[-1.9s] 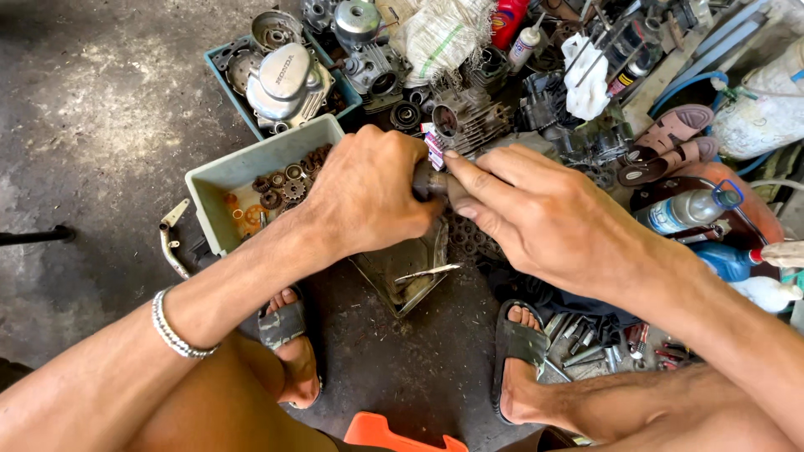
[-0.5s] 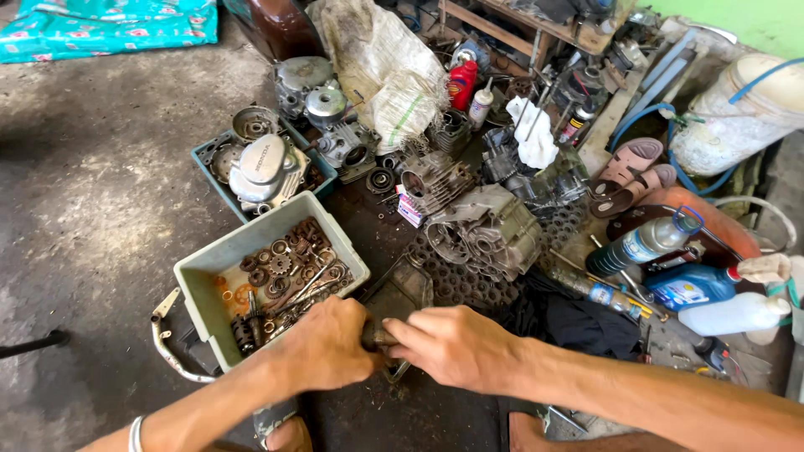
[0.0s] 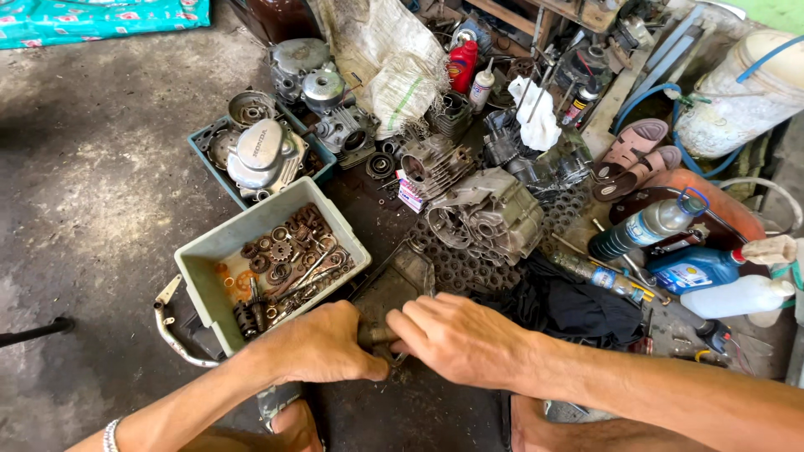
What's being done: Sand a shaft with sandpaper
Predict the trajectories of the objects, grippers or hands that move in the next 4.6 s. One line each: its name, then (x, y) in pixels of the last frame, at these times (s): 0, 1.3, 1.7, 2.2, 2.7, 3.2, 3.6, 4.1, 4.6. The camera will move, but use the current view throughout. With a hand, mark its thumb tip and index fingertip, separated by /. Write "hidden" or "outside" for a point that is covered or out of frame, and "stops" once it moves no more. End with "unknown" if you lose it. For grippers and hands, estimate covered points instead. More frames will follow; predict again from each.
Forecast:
metal shaft with a thick splined collar: (374, 336) (376, 348) (375, 333) (385, 334) (391, 334) (398, 331) (384, 320) (382, 323) (373, 327)
left hand: (379, 379)/(355, 369) (367, 381)/(348, 356) (369, 372)/(356, 354) (368, 358)/(358, 337) (374, 369)/(368, 341) (380, 364)/(373, 316) (366, 354)/(359, 321) (376, 358)/(364, 332) (373, 371)/(354, 359)
right hand: (396, 351)/(403, 337) (387, 358)/(385, 330) (393, 343)/(385, 312) (395, 343)/(384, 311) (404, 340)/(385, 325) (403, 343)/(390, 328) (401, 318)/(381, 301) (399, 327)/(379, 309) (390, 333)/(382, 312)

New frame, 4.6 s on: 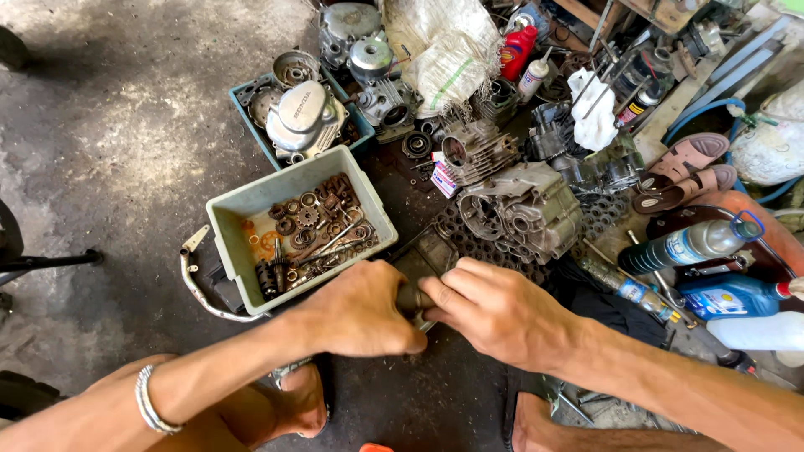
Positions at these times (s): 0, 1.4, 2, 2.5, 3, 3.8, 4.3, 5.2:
metal shaft with a thick splined collar: (412, 299) (421, 289) (424, 308) (452, 323) (438, 303) (420, 282) (416, 283) (404, 298)
small dark piece of sandpaper: hidden hidden hidden hidden (458, 308) (459, 279) (465, 281) (457, 300)
left hand: (408, 342)/(391, 327) (432, 340)/(413, 320) (422, 354)/(405, 313) (415, 325)/(414, 306) (404, 312)/(399, 289) (389, 314)/(382, 301) (380, 304)/(371, 287) (377, 336)/(363, 322)
right hand: (428, 307)/(422, 285) (446, 302)/(428, 283) (443, 324)/(425, 310) (452, 338)/(461, 358) (447, 309)/(456, 325) (453, 294)/(439, 282) (461, 299)/(440, 284) (447, 303)/(427, 284)

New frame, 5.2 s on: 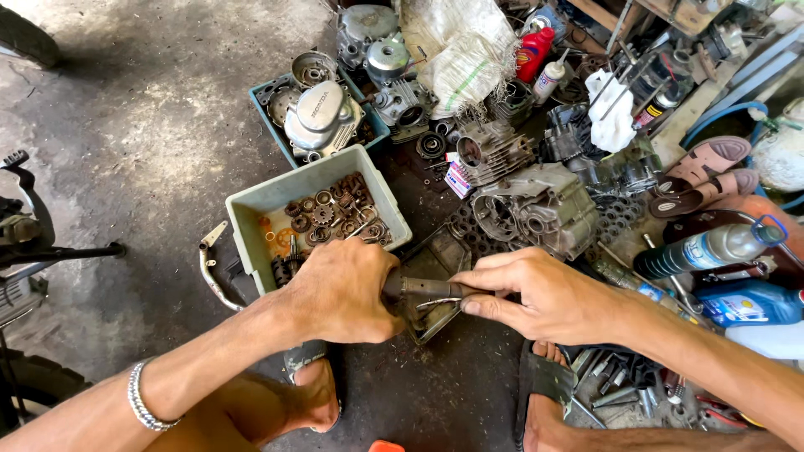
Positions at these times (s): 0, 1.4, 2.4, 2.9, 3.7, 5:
metal shaft with a thick splined collar: (421, 288) (438, 268) (445, 269) (451, 271) (448, 283) (470, 294)
small dark piece of sandpaper: (474, 291) (486, 269) (488, 271) (494, 275) (484, 283) (540, 319)
left hand: (393, 324)/(380, 310) (407, 296)/(398, 274) (397, 277)/(401, 261) (407, 270)/(409, 261) (419, 302)/(410, 279) (442, 300)/(431, 278)
right hand: (464, 293)/(444, 275) (479, 284)/(458, 270) (482, 291)/(463, 292) (484, 292)/(470, 302) (478, 297)/(457, 246) (540, 329)/(532, 309)

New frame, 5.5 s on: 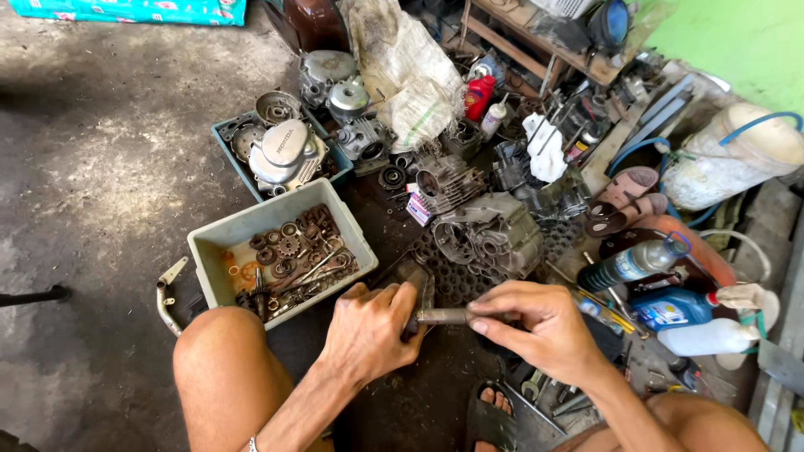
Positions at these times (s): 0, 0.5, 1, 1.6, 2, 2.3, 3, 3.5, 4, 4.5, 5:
metal shaft with a thick splined collar: (436, 316) (430, 314) (415, 326) (424, 336) (429, 341) (428, 344) (429, 363) (421, 367) (417, 364) (416, 351) (420, 359)
small dark piece of sandpaper: (490, 318) (489, 307) (469, 317) (479, 325) (483, 332) (482, 343) (480, 357) (475, 358) (463, 363) (473, 347) (469, 357)
left hand: (414, 317)/(403, 302) (413, 329)/(396, 317) (401, 345)/(385, 334) (421, 360)/(400, 340) (416, 359)/(407, 339) (421, 363)/(413, 339) (417, 385)/(409, 360) (404, 383)/(401, 362) (412, 382)/(408, 359) stops
right hand: (478, 322)/(473, 308) (475, 315)/(472, 301) (453, 328)/(449, 316) (454, 337)/(449, 322) (455, 347)/(451, 332) (444, 355)/(442, 345) (454, 370)/(443, 356) (453, 368)/(449, 358) (438, 370)/(429, 355) (449, 357)/(446, 347) (441, 370)/(433, 351)

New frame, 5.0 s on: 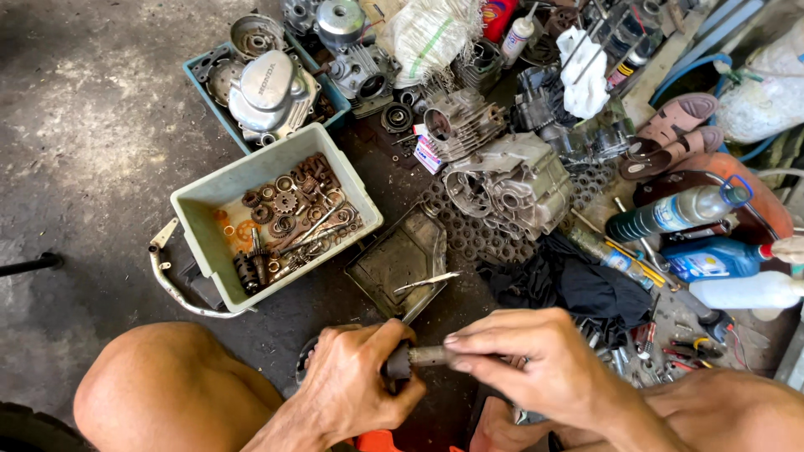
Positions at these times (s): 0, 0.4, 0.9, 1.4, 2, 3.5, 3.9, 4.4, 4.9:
metal shaft with a thick splined collar: (425, 357) (426, 361) (424, 355) (430, 354) (434, 335) (424, 324) (420, 330) (420, 324) (407, 337)
small dark piece of sandpaper: (484, 358) (480, 367) (477, 363) (490, 364) (504, 328) (528, 318) (510, 303) (477, 309) (464, 305)
left hand: (411, 375)/(407, 348) (415, 375)/(408, 354) (418, 371)/(413, 348) (426, 369)/(420, 345) (414, 361)/(410, 341) (389, 346)/(395, 315) (404, 351)/(399, 341) (417, 363)/(414, 298) (413, 342)/(413, 293)
right hand: (450, 374)/(439, 351) (443, 371)/(435, 357) (444, 369)/(434, 352) (456, 367)/(446, 350) (489, 345)/(481, 335) (544, 326)/(530, 317) (519, 300)/(507, 286) (469, 310)/(461, 302) (424, 342)/(417, 344)

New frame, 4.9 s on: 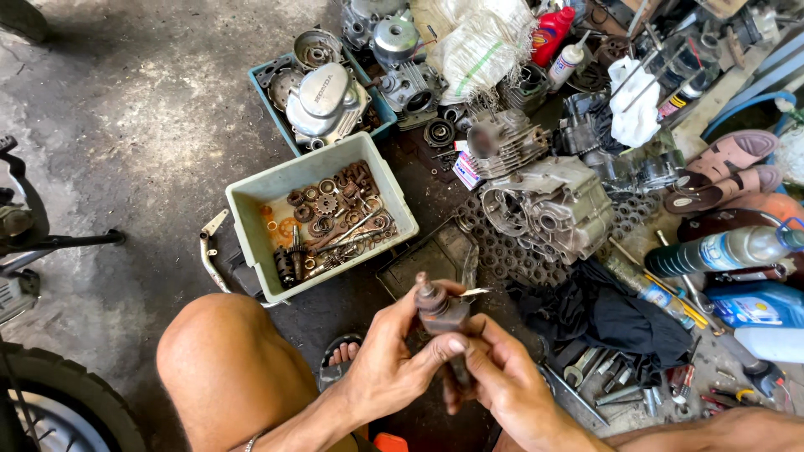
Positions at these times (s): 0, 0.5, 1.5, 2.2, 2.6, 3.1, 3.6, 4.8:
metal shaft with a thick splined collar: (450, 336) (459, 340) (451, 342) (452, 343) (458, 335) (481, 285) (452, 316) (455, 321)
small dark piece of sandpaper: (509, 313) (496, 308) (504, 337) (507, 331) (502, 328) (522, 274) (504, 303) (502, 301)
left hand: (464, 337)/(462, 294) (480, 373)/(476, 309) (469, 369)/(463, 305) (471, 377)/(464, 310) (466, 360)/(461, 302) (461, 304)/(485, 252) (479, 343)/(476, 305) (479, 347)/(486, 302)
right hand: (462, 346)/(455, 347) (503, 309)/(492, 293) (503, 339)/(492, 327) (493, 335)/(493, 334) (496, 328)/(503, 334) (516, 280)/(525, 289) (504, 312)/(508, 310) (496, 312)/(498, 302)

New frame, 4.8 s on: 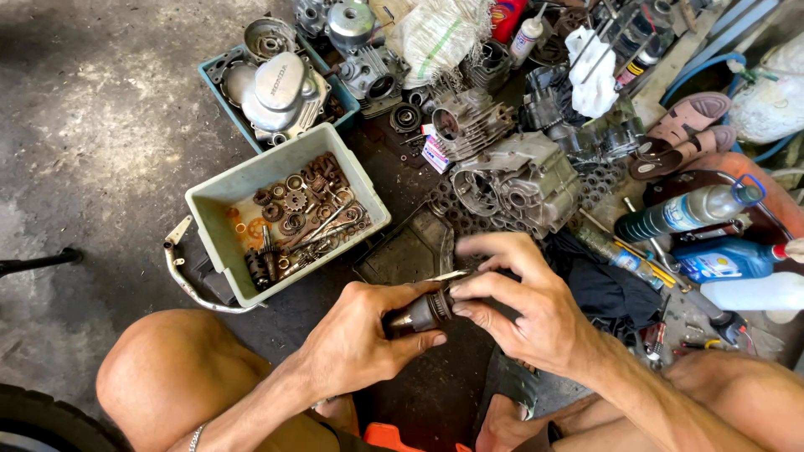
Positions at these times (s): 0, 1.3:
metal shaft with a thick splined collar: (418, 315) (442, 303)
left hand: (444, 339)/(450, 293) (442, 320)/(442, 275)
right hand: (457, 303)/(458, 293) (464, 292)/(471, 303)

